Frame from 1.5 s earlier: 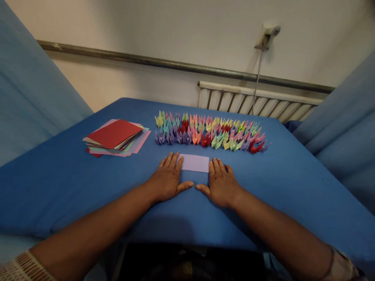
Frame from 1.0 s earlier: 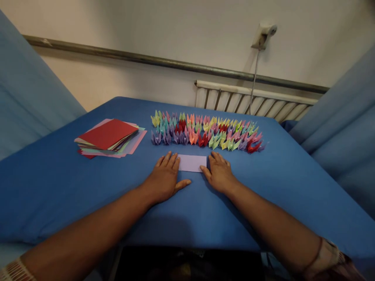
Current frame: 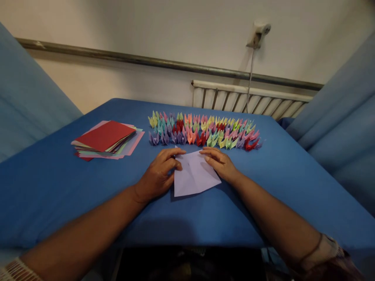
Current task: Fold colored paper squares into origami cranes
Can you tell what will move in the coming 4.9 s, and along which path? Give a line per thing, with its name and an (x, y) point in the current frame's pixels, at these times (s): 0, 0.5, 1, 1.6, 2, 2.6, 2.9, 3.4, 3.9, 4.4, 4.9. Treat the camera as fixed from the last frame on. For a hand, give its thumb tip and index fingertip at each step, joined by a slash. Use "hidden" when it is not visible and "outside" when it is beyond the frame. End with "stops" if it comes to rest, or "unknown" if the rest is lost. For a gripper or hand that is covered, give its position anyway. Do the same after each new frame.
lavender origami paper: (195, 173) (194, 175) (192, 163) (190, 161) (191, 164) (191, 163) (191, 163) (190, 163) (191, 149) (190, 159) (195, 164)
left hand: (178, 169)/(181, 171) (179, 177)/(190, 175) (182, 169)/(184, 169) (197, 187)/(199, 164) (193, 191)/(185, 163) (187, 168)/(185, 153) (187, 170)/(184, 155) (183, 164)/(180, 157) (180, 155)/(177, 156) (184, 162)/(181, 160) (188, 167)/(186, 165)
right hand: (206, 159)/(200, 155) (212, 169)/(201, 167) (203, 171)/(202, 166) (189, 185)/(188, 165) (193, 177)/(201, 158) (196, 169)/(200, 157) (195, 169)/(201, 154) (198, 167)/(202, 146) (200, 157)/(202, 155) (195, 165)/(195, 163) (193, 169)/(191, 170)

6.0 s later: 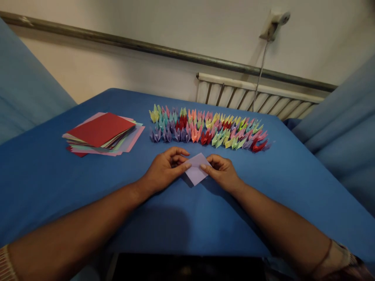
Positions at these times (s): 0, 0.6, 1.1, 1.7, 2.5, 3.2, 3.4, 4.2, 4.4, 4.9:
left hand: (192, 164)/(188, 157) (198, 164)/(197, 154) (192, 178)/(199, 173) (193, 175)/(192, 175) (201, 184)/(203, 179) (202, 185)/(201, 176) (192, 175)/(197, 174) (193, 169)/(194, 167) (193, 169)/(197, 165) (196, 175)/(198, 172)
right hand: (199, 169)/(202, 169) (203, 162)/(204, 156) (205, 161)/(202, 158) (199, 180)/(203, 180) (205, 166)/(199, 161) (209, 171)/(205, 171) (207, 176)/(203, 172) (204, 166)/(205, 168) (204, 166)/(203, 161) (204, 168)/(197, 164)

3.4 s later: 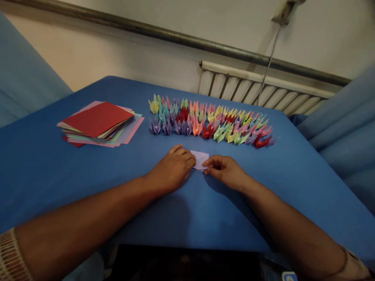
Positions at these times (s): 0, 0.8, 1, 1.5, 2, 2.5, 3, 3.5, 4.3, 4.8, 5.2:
left hand: (191, 170)/(197, 168) (193, 163)/(194, 161) (192, 163)/(196, 160) (195, 169)/(198, 167) (195, 168)/(195, 167) (197, 174)/(198, 173) (198, 172)/(196, 172) (195, 168)/(193, 171) (192, 169)/(198, 169) (192, 177)/(199, 169) (194, 177)/(197, 171)
right hand: (206, 170)/(203, 167) (204, 160)/(205, 162) (204, 161)/(203, 156) (204, 162)/(197, 158) (203, 170)/(202, 166) (205, 176)/(197, 169) (202, 170)/(200, 171) (201, 164)/(203, 167) (203, 162)/(206, 162) (198, 177)/(196, 169) (196, 173)/(196, 166)

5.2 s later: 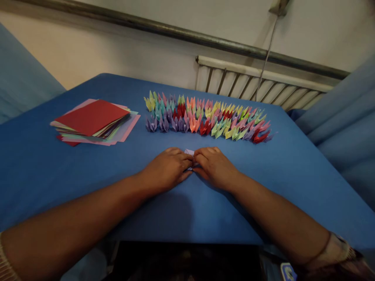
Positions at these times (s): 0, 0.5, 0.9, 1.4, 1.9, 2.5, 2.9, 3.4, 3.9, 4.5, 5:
lavender origami paper: (190, 157) (192, 158) (193, 158) (192, 158) (190, 158) (190, 161) (191, 149) (203, 142) (204, 149) (203, 149) (199, 147)
left hand: (192, 174)/(194, 168) (193, 171)/(193, 166) (191, 165)/(192, 165) (191, 167)/(194, 168) (185, 177)/(192, 174) (193, 155)/(191, 149) (195, 142)/(187, 145) (198, 145)/(193, 136) (201, 151)/(198, 143) (200, 152)/(202, 145) (200, 154)/(200, 136)
right hand: (193, 170)/(194, 163) (195, 171)/(195, 164) (195, 167)/(195, 164) (199, 167)/(195, 164) (199, 165)/(194, 166) (196, 163)/(196, 151) (199, 152)/(200, 141) (206, 144)/(206, 150) stops

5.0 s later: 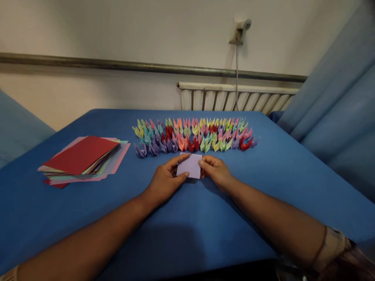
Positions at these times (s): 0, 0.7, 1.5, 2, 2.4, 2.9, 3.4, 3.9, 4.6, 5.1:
left hand: (192, 173)/(190, 155) (190, 172)/(188, 153) (189, 167)/(190, 156) (191, 169)/(190, 158) (187, 168)/(186, 159) (184, 166)/(180, 164) (184, 164)/(187, 158) (181, 166)/(183, 162) (179, 164)/(180, 162) (187, 169)/(185, 161)
right hand: (197, 161)/(199, 169) (196, 166)/(195, 169) (198, 164)/(194, 168) (192, 170)/(193, 164) (197, 169)/(194, 162) (199, 168)/(194, 160) (199, 171)/(193, 157) (196, 175)/(188, 160) (200, 166)/(192, 164) (202, 165)/(195, 164)

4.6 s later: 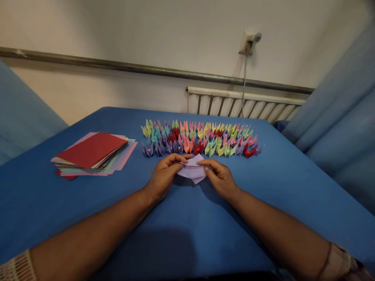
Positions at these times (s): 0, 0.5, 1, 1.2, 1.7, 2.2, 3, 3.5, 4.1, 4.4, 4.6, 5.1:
lavender origami paper: (194, 169) (195, 169) (194, 169) (195, 169) (199, 167) (197, 171) (199, 165) (193, 179) (196, 176) (195, 179) (195, 180) (197, 187)
left hand: (185, 165)/(186, 163) (192, 170)/(190, 162) (192, 166)/(188, 162) (192, 167)/(188, 162) (189, 164)/(188, 155) (192, 164)/(190, 164) (188, 160)/(194, 161) (194, 169)/(194, 178) (196, 168)/(197, 170) (198, 172)/(194, 173) (200, 175)/(195, 174) (202, 186)/(200, 183)
right hand: (206, 169)/(197, 165) (207, 167)/(200, 166) (203, 170)/(203, 165) (203, 168)/(202, 164) (205, 165)/(206, 170) (202, 170)/(200, 172) (205, 161)/(207, 167) (196, 175)/(200, 182) (199, 170)/(200, 176) (197, 172)/(206, 182) (198, 172)/(206, 181) (206, 162)/(206, 174)

